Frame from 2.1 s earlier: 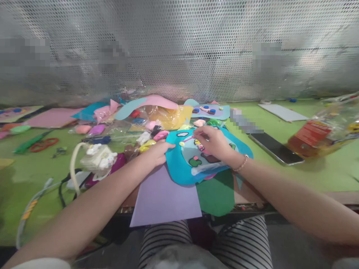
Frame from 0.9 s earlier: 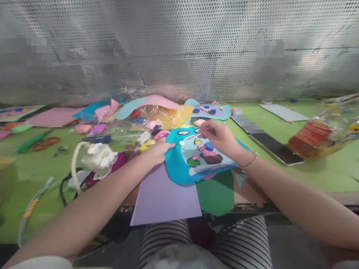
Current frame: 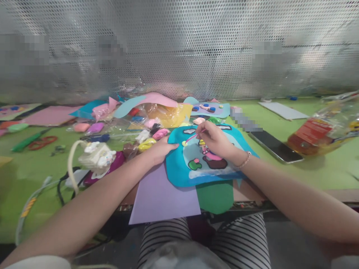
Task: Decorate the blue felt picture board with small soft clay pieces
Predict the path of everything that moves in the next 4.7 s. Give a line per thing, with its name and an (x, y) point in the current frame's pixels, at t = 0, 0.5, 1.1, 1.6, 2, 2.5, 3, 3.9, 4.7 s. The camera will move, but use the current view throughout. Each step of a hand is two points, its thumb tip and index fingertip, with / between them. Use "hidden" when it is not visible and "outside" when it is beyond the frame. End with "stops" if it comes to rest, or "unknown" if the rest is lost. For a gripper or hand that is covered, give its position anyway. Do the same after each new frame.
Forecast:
left hand: (184, 146)/(185, 137) (184, 146)/(185, 136) (183, 147)/(184, 136) (184, 147)/(185, 138) (184, 147)/(184, 139) (182, 148)/(184, 140) (183, 147)/(184, 138) (183, 148)/(182, 144) (184, 146)/(184, 141)
right hand: (203, 135)/(200, 135) (203, 134)/(199, 135) (205, 133)/(201, 132) (200, 136)/(196, 136) (199, 136)/(195, 138) (204, 131)/(201, 130) (198, 136)/(193, 138) (193, 151)/(182, 147) (198, 141)/(186, 138)

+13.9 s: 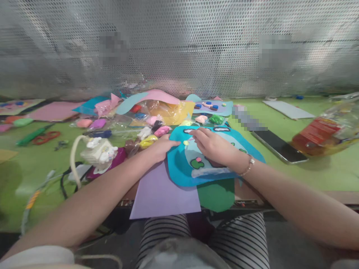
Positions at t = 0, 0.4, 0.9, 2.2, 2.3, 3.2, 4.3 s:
right hand: (198, 140)/(187, 137) (199, 139)/(189, 135) (199, 141)/(187, 142) (202, 143)/(187, 144) stops

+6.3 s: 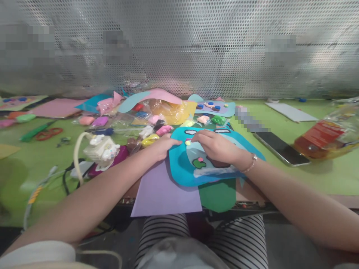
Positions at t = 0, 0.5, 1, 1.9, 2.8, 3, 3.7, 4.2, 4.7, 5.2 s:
right hand: (205, 142)/(190, 144) (203, 140)/(191, 142) (202, 140)/(192, 142) (204, 143)/(190, 146) (204, 143)/(191, 145) (204, 143)/(191, 146) (200, 143)/(188, 140) (201, 141)/(187, 134) (200, 141)/(185, 138) (199, 141)/(186, 137)

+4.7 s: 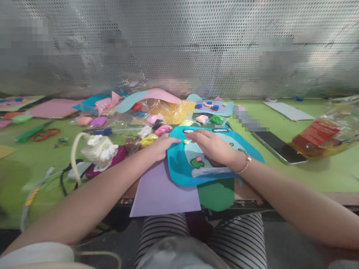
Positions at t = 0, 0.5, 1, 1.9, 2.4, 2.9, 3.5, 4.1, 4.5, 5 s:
right hand: (199, 141)/(184, 137) (198, 140)/(184, 137) (197, 138)/(186, 135) (198, 138)/(185, 135) (196, 135)/(187, 132) (195, 135)/(187, 132) (196, 134)/(189, 131) stops

